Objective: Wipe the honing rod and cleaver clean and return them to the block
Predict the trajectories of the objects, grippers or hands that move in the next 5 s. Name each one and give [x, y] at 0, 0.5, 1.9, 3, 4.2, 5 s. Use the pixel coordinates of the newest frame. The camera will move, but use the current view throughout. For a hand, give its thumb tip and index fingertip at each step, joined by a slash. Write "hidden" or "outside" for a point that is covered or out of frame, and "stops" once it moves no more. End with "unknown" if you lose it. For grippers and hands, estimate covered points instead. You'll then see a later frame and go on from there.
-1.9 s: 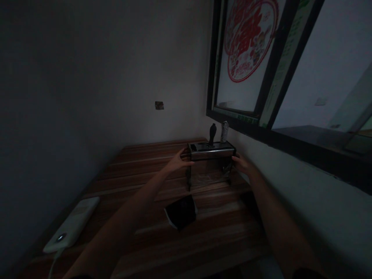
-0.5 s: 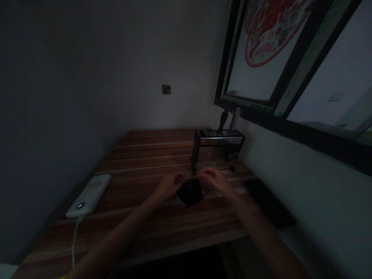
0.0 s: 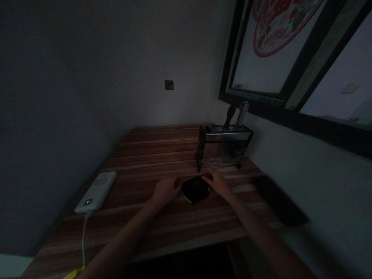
folded black cloth: [195, 189] [200, 188] [226, 180] stops
left hand: [181, 184]/[181, 182] [184, 185]/[187, 180] [219, 184]/[219, 176] [180, 173]/[179, 182] [180, 174]/[180, 182] [185, 178]/[183, 187]
right hand: [203, 178]/[203, 175] [206, 178]/[209, 175] [233, 171]/[230, 170] [180, 176]/[180, 184] [179, 176]/[180, 185] [309, 221]/[292, 219]

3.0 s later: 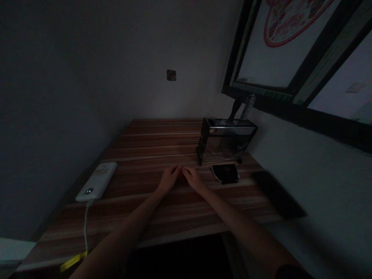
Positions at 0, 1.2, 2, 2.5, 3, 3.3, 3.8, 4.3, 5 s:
left hand: [182, 166]/[180, 174] [182, 167]/[180, 175] [186, 170]/[184, 179] [188, 173]/[185, 181] [188, 173]/[185, 182] [188, 173]/[185, 181] [187, 173]/[185, 182] [178, 165]/[178, 173] [181, 167]/[180, 175]
right hand: [181, 168]/[181, 177] [181, 169]/[181, 177] [306, 215]/[289, 213] [283, 201]/[282, 204] [279, 201]/[283, 201] [285, 201]/[284, 202] [246, 233]/[241, 240] [176, 172]/[178, 181] [182, 171]/[180, 184]

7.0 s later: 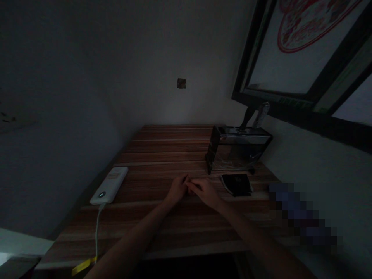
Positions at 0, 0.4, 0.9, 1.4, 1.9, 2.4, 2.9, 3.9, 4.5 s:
steel knife block with knives: [238, 149] [238, 149] [238, 149] [237, 149] [238, 148] [228, 139] [176, 136] [152, 147] [152, 147]
left hand: [191, 175]/[190, 184] [192, 163]/[192, 167] [217, 147]/[209, 133] [224, 148]/[214, 130] [222, 148]/[214, 131] [205, 139]/[201, 119] [150, 132]/[153, 113] [128, 145]/[133, 131] [129, 146]/[132, 134]
right hand: [188, 184]/[191, 194] [233, 176]/[232, 185] [274, 148]/[278, 139] [263, 149]/[257, 141] [262, 149]/[254, 142] [252, 137]/[246, 128] [201, 133]/[199, 120] [172, 146]/[172, 131] [172, 146]/[171, 130]

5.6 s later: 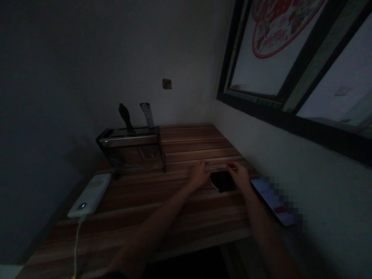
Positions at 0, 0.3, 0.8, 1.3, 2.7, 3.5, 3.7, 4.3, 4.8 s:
folded black cloth: [223, 181] [224, 181] [218, 178] [208, 177] [138, 186] stops
left hand: [210, 172]/[210, 165] [212, 176]/[211, 171] [210, 171]/[209, 169] [200, 168]/[200, 164] [128, 185]/[134, 181] [151, 172]/[153, 171] [176, 168]/[181, 173] [179, 173]/[184, 175] [179, 174]/[184, 175]
right hand: [227, 167]/[226, 166] [224, 173]/[224, 171] [223, 172]/[224, 172] [216, 176]/[214, 170] [144, 192]/[141, 188] [159, 172]/[155, 171] [181, 165]/[174, 168] [181, 170]/[175, 172] [181, 172]/[176, 173]

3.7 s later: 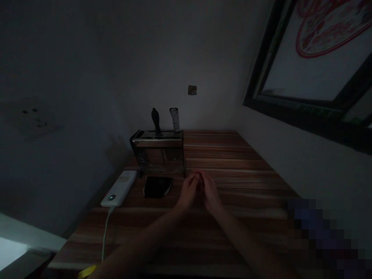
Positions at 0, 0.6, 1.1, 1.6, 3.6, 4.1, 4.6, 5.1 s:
left hand: [198, 175]/[202, 180] [200, 180]/[205, 183] stops
right hand: [203, 172]/[196, 174] [203, 178]/[195, 178] stops

